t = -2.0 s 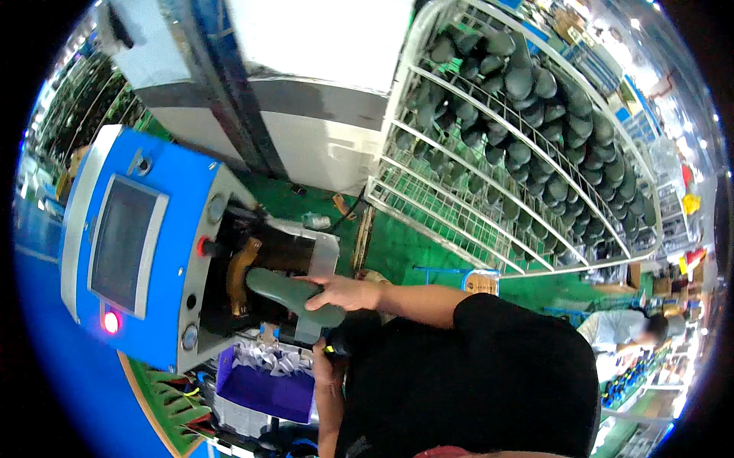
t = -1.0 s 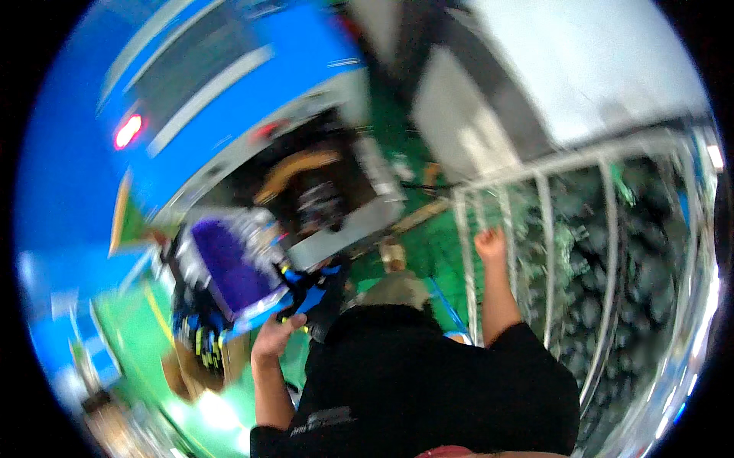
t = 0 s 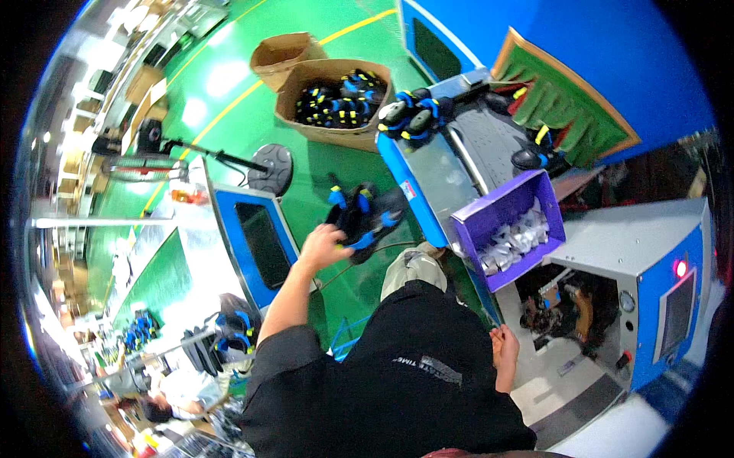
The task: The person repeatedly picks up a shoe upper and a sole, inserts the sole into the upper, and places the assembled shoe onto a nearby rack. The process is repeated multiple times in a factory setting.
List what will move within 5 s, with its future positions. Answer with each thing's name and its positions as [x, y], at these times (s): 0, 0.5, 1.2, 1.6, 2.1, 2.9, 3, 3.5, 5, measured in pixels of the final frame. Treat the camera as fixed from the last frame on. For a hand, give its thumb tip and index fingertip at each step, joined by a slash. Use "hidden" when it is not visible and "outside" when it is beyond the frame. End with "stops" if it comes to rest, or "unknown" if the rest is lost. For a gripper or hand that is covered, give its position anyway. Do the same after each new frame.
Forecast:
black and blue shoe: [376, 227] [175, 289] hidden hidden hidden hidden hidden hidden hidden
black and blue shoe: [347, 208] [166, 299] hidden hidden hidden hidden hidden hidden hidden
black and blue shoe: [534, 155] [534, 155] [537, 160] [538, 148] [583, 273] [528, 372] [531, 370] [556, 336] [484, 338]
white plastic heel insert: hidden hidden hidden hidden hidden [530, 336] [530, 330] [512, 292] hidden
left hand: [349, 252]/[341, 239] [180, 302]/[174, 310] [541, 173]/[532, 154] [530, 158]/[521, 141] [548, 268]/[543, 229] [527, 340]/[528, 325] [526, 335]/[526, 320] [513, 291]/[504, 297] [508, 319]/[492, 327]
right hand: [506, 326]/[502, 326] [512, 299]/[508, 295] [622, 309]/[641, 309] [614, 306]/[637, 308] [554, 296]/[595, 286] [524, 378]/[538, 357] [533, 374]/[547, 360] [553, 324]/[587, 331] [516, 387]/[520, 372]

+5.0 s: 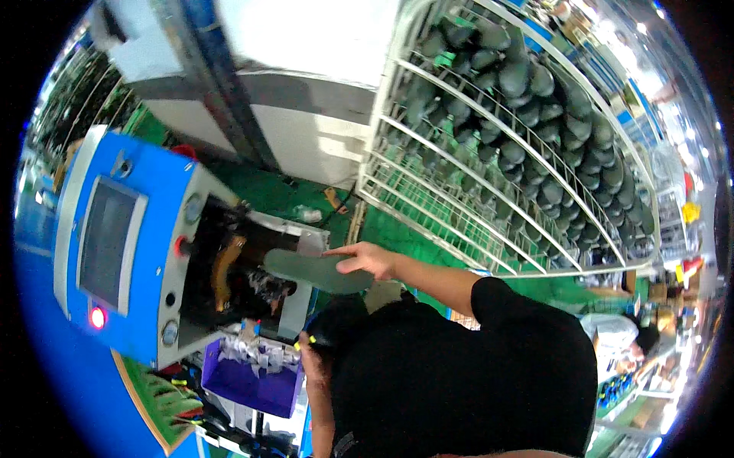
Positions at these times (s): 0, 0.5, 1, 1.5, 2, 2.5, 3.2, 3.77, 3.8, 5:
black and blue shoe: [336, 326] [344, 311] [298, 380] [271, 430] stops
black and blue shoe: [205, 413] [205, 413] [205, 413] [205, 413] [214, 413] [216, 412] [304, 342] [317, 298] [319, 295] [268, 285]
gray-green shoe last: [315, 271] [429, 168] hidden hidden hidden hidden hidden hidden hidden hidden
white plastic heel insert: hidden hidden hidden hidden hidden hidden [275, 366] [289, 316] [290, 312] hidden
left hand: [303, 330]/[323, 322] [322, 312]/[330, 318] [298, 422]/[290, 412] [297, 428]/[293, 431] [212, 399]/[204, 408] [226, 420]/[222, 407] [318, 360]/[313, 356] [288, 315]/[301, 312] [290, 313]/[297, 314] [280, 328]/[292, 323]
right hand: [341, 265]/[329, 259] [435, 167]/[421, 164] [385, 196]/[388, 200] [170, 318]/[148, 305] [180, 328]/[152, 304] [174, 326]/[147, 309] [290, 317]/[294, 329] [326, 292]/[299, 268] [321, 291]/[295, 265] [284, 289]/[262, 253]

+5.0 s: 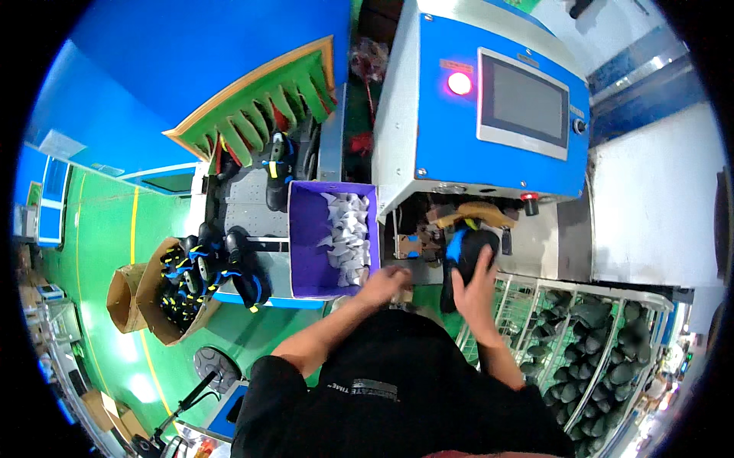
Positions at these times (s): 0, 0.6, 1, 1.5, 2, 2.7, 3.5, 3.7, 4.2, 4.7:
black and blue shoe: [242, 269] [242, 269] [242, 269] [242, 269] [242, 269] [243, 321] hidden hidden hidden hidden
black and blue shoe: [468, 261] [425, 331] [423, 316] [450, 329] [294, 309] [267, 317] hidden hidden hidden hidden
black and blue shoe: [279, 169] [279, 169] [279, 169] [279, 169] [279, 169] [279, 169] [279, 169] [279, 169] [278, 165] [313, 274]
gray-green shoe last: hidden [451, 263] [491, 326] [533, 342] hidden hidden hidden hidden hidden hidden
gray-green shoe last: hidden hidden hidden hidden hidden hidden hidden hidden [283, 161] [335, 191]
left hand: [408, 271]/[405, 276] [425, 318]/[420, 324] [404, 289]/[407, 300] [440, 323]/[429, 322] [281, 341]/[278, 328] [280, 345]/[270, 343] [252, 397]/[247, 395] [276, 270]/[268, 259] [290, 180]/[274, 178] [313, 287]/[283, 254]
right hand: [457, 271]/[490, 246] [449, 282]/[449, 265] [496, 337]/[484, 326] [528, 350]/[529, 338] [477, 323]/[473, 329] [439, 282]/[441, 285] [417, 242]/[413, 227] [439, 178]/[454, 152] [433, 207]/[459, 177] [372, 286]/[395, 225]

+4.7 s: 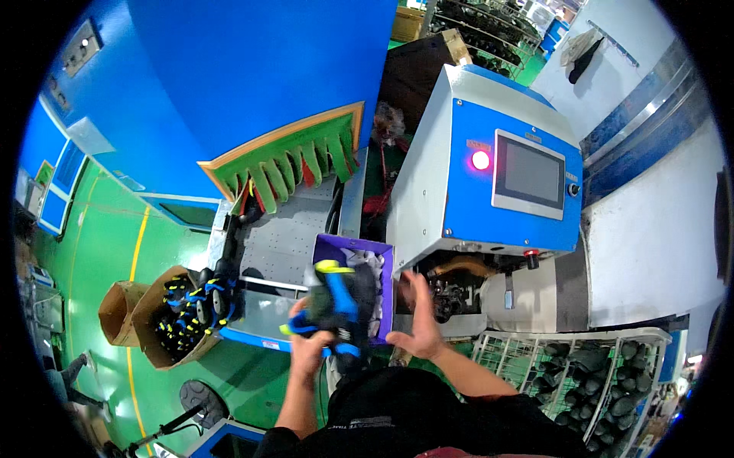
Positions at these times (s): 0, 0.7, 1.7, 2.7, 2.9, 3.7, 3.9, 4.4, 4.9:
black and blue shoe: [342, 315] [487, 345] [464, 304] [441, 381] [429, 375] [467, 380] [470, 374] [260, 308] [260, 314]
gray-green shoe last: [353, 246] [464, 316] hidden [458, 318] [452, 315] [524, 406] hidden hidden hidden
white plastic heel insert: hidden [465, 297] [394, 327] hidden hidden hidden hidden hidden hidden
left hand: [336, 329]/[307, 297] [419, 321]/[417, 328] [395, 326]/[388, 330] [434, 358]/[434, 375] [421, 359]/[417, 361] [453, 376]/[441, 368] [446, 384]/[436, 366] [265, 344]/[257, 342] [255, 263]/[241, 243]
right hand: [395, 329]/[418, 277] [500, 328]/[481, 311] [450, 296]/[480, 265] [458, 368]/[479, 351] [449, 331]/[452, 316] [517, 422]/[517, 413] [517, 416]/[514, 414] [470, 325]/[467, 322] [459, 250]/[477, 223]

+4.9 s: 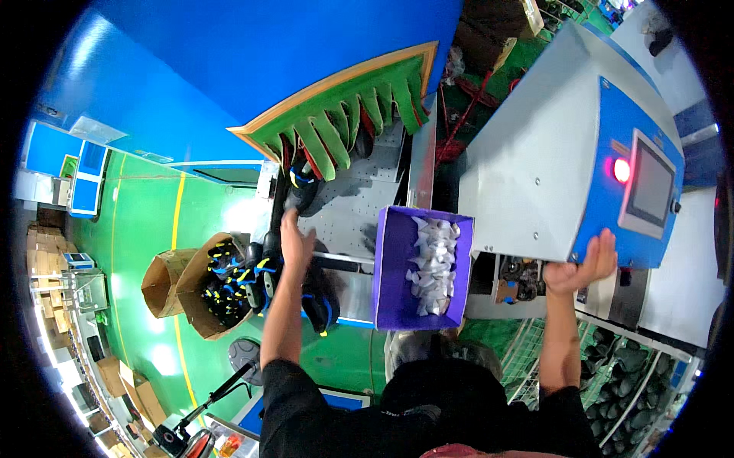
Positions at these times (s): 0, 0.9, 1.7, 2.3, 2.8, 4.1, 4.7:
black and blue shoe: [302, 183] [403, 281] [554, 366] [565, 327] [547, 300] [488, 356] [522, 378]
gray-green shoe last: hidden hidden [526, 351] hidden hidden [533, 321] [548, 413]
white plastic heel insert: hidden hidden [523, 341] [500, 318] [442, 293] hidden hidden
left hand: [311, 233]/[293, 212] [396, 309]/[394, 274] [515, 384]/[505, 390] [494, 327]/[483, 321] [452, 299]/[436, 296] [473, 326]/[464, 328] [506, 365]/[499, 355]
right hand: [572, 265]/[595, 236] [484, 323]/[524, 277] [547, 355]/[543, 324] [560, 317]/[579, 281] [536, 280]/[562, 250] [532, 345]/[543, 322] [540, 417]/[543, 413]

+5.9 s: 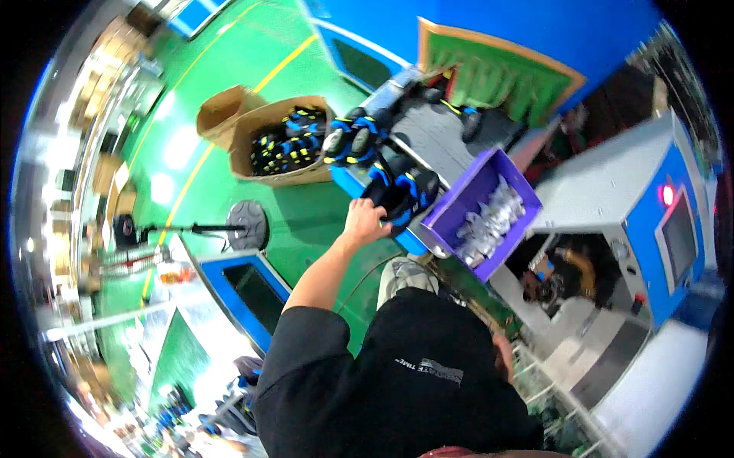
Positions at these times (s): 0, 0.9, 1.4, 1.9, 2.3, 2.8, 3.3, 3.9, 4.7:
black and blue shoe: [470, 121] [470, 121] [463, 124] [473, 124] [544, 249] [551, 318] [537, 341] [558, 300] [507, 348]
gray-green shoe last: hidden hidden hidden hidden hidden [562, 286] hidden hidden [549, 305]
white plastic heel insert: hidden hidden hidden hidden hidden [577, 274] [529, 303] [493, 254] hidden
left hand: [386, 228]/[380, 218] [283, 273]/[279, 268] [470, 140]/[452, 125] [463, 150]/[461, 143] [500, 291]/[498, 256] [529, 261]/[522, 281] [526, 307]/[520, 295] [498, 260]/[489, 255] [522, 323]/[504, 344]
right hand: [501, 334]/[498, 334] [556, 275]/[559, 263] [612, 254]/[636, 248] [609, 243]/[633, 239] [544, 259]/[580, 232] [575, 330]/[570, 304] [550, 342]/[562, 322] [557, 283]/[592, 279] [486, 368]/[531, 348]

